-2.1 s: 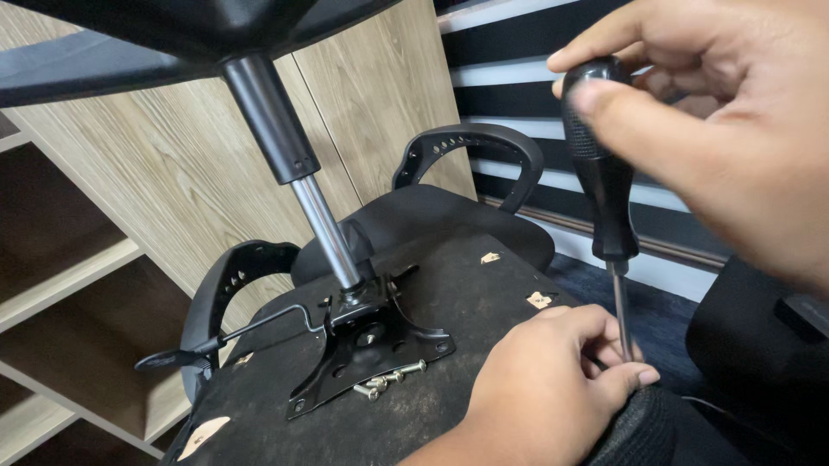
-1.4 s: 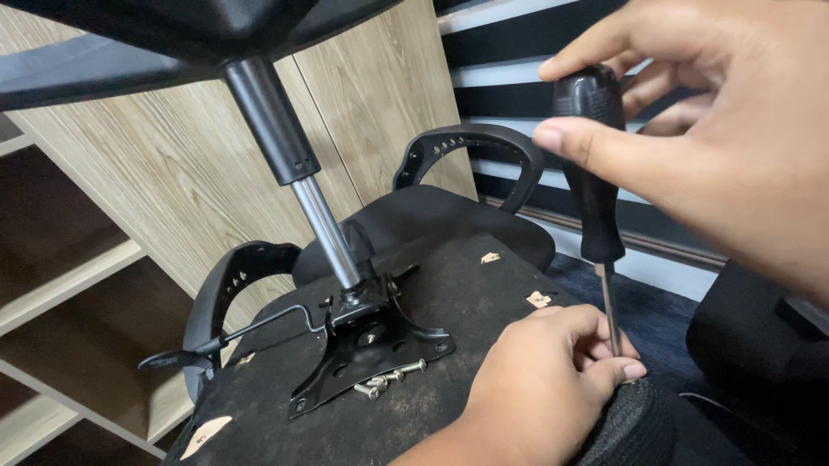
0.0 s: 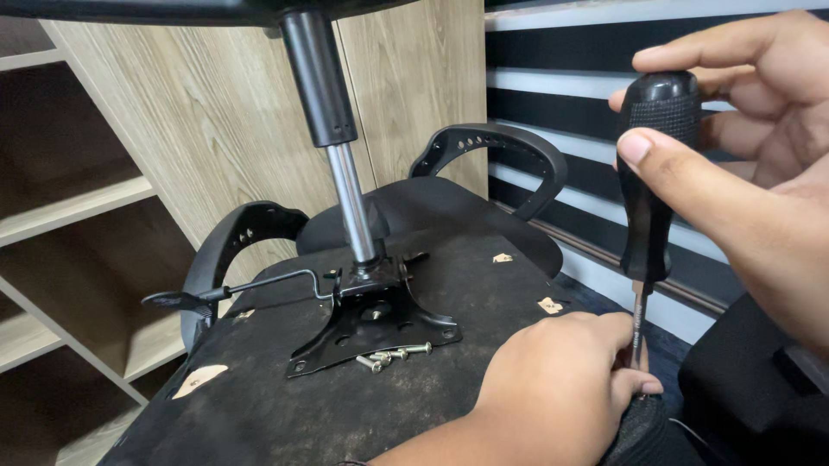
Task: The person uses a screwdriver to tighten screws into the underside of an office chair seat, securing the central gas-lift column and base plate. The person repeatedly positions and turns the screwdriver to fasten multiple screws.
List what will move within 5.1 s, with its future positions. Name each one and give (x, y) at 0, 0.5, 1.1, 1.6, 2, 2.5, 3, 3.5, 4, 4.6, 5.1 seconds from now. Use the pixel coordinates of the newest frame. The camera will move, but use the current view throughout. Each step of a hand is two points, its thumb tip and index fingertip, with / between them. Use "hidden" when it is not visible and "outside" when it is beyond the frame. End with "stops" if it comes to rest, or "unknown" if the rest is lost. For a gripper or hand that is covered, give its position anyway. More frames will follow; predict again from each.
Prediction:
black-handled screwdriver: (650, 214) (639, 214) (640, 219) (662, 219) (650, 222) (640, 230) (641, 230) (601, 222) (669, 201) (669, 217) (667, 218)
left hand: (662, 386)/(624, 374) (656, 392)/(621, 373) (663, 401)/(610, 386) (658, 398)/(611, 385) (659, 399)/(605, 388) (649, 388)/(627, 369) (650, 393)/(619, 379) (658, 393)/(636, 377) (650, 392)/(636, 373) (641, 391)/(632, 370) (650, 398)/(640, 373)
right hand: (640, 136)/(662, 58) (622, 150)/(639, 65) (637, 148)/(629, 77) (622, 141)/(664, 69) (608, 154)/(650, 82) (599, 172)/(642, 98) (609, 166)/(637, 98) (620, 173)/(637, 88) (619, 197)/(689, 38) (645, 190)/(688, 56) (635, 190)/(674, 54)

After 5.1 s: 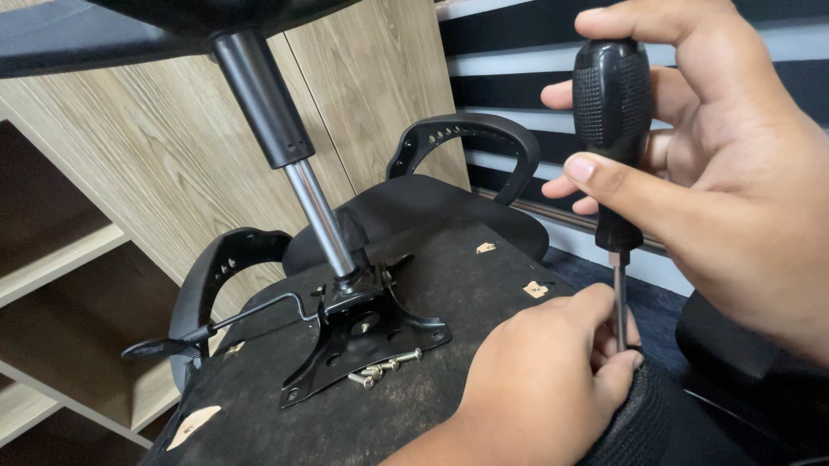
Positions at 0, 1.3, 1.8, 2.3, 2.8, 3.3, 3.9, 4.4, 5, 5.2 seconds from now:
black-handled screwdriver: (617, 188) (617, 190) (587, 199) (593, 192) (582, 198) (577, 201) (577, 210) (579, 210) (579, 204) (583, 197)
left hand: (635, 367)/(623, 343) (630, 370)/(617, 352) (631, 346)/(612, 331) (640, 350)/(625, 338) (645, 356)/(621, 336) (640, 356)/(617, 340) (646, 368)/(617, 345) (647, 365)/(619, 344) (639, 365)/(621, 342) (645, 375)/(623, 349)
right hand: (582, 163)/(596, 16) (573, 140)/(610, 63) (535, 185)/(530, 56) (546, 190)/(536, 50) (533, 198)/(511, 59) (529, 200)/(507, 68) (529, 202)/(513, 74) (530, 205)/(513, 74) (532, 206)/(524, 61) (538, 209)/(533, 56)

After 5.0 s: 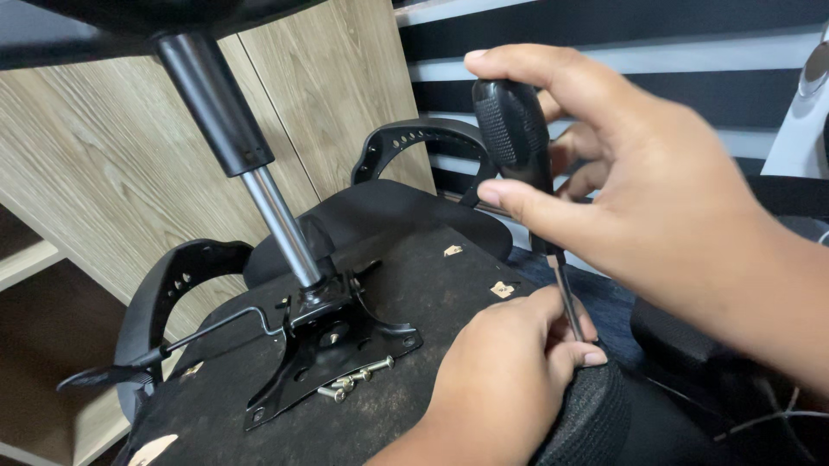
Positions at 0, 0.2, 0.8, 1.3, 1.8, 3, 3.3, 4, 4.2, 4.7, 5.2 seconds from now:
black-handled screwdriver: (535, 203) (538, 196) (553, 188) (540, 197) (563, 195) (574, 187) (567, 192) (551, 199) (552, 200) (550, 203) (533, 205)
left hand: (600, 356)/(582, 335) (605, 365)/(584, 342) (591, 357)/(584, 340) (591, 362)/(582, 346) (562, 328)/(579, 316) (605, 356)/(579, 341) (602, 365)/(574, 350) (600, 364)/(567, 350) (599, 367)/(568, 345) (602, 368)/(570, 346) (602, 355)/(571, 334)
right hand: (491, 207)/(476, 65) (498, 210)/(485, 61) (519, 209)/(509, 48) (520, 227)/(473, 68) (525, 218)/(519, 54) (549, 162)/(543, 38) (557, 158)/(530, 49) (527, 174)/(500, 71) (527, 169)/(501, 71) (530, 175)/(500, 76) (503, 194)/(466, 88)

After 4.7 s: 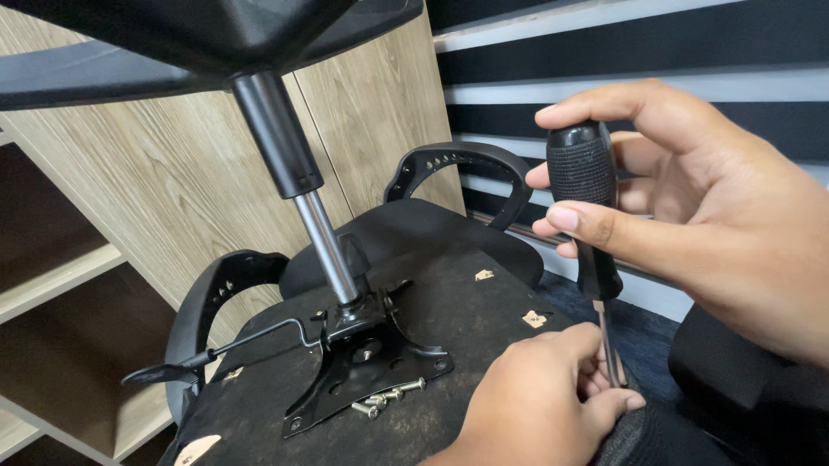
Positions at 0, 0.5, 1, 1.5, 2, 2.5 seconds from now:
black-handled screwdriver: (593, 246) (578, 249) (581, 250) (605, 243) (628, 235) (657, 234)
left hand: (638, 409)/(605, 384) (639, 397)/(606, 372) (639, 401)/(615, 382) (638, 403)/(622, 385) (611, 390)/(614, 385) (598, 391)/(604, 385)
right hand: (574, 219)/(548, 126) (549, 236)/(517, 137) (557, 224)/(527, 135) (570, 228)/(555, 110) (601, 207)/(606, 91) (630, 188)/(660, 89)

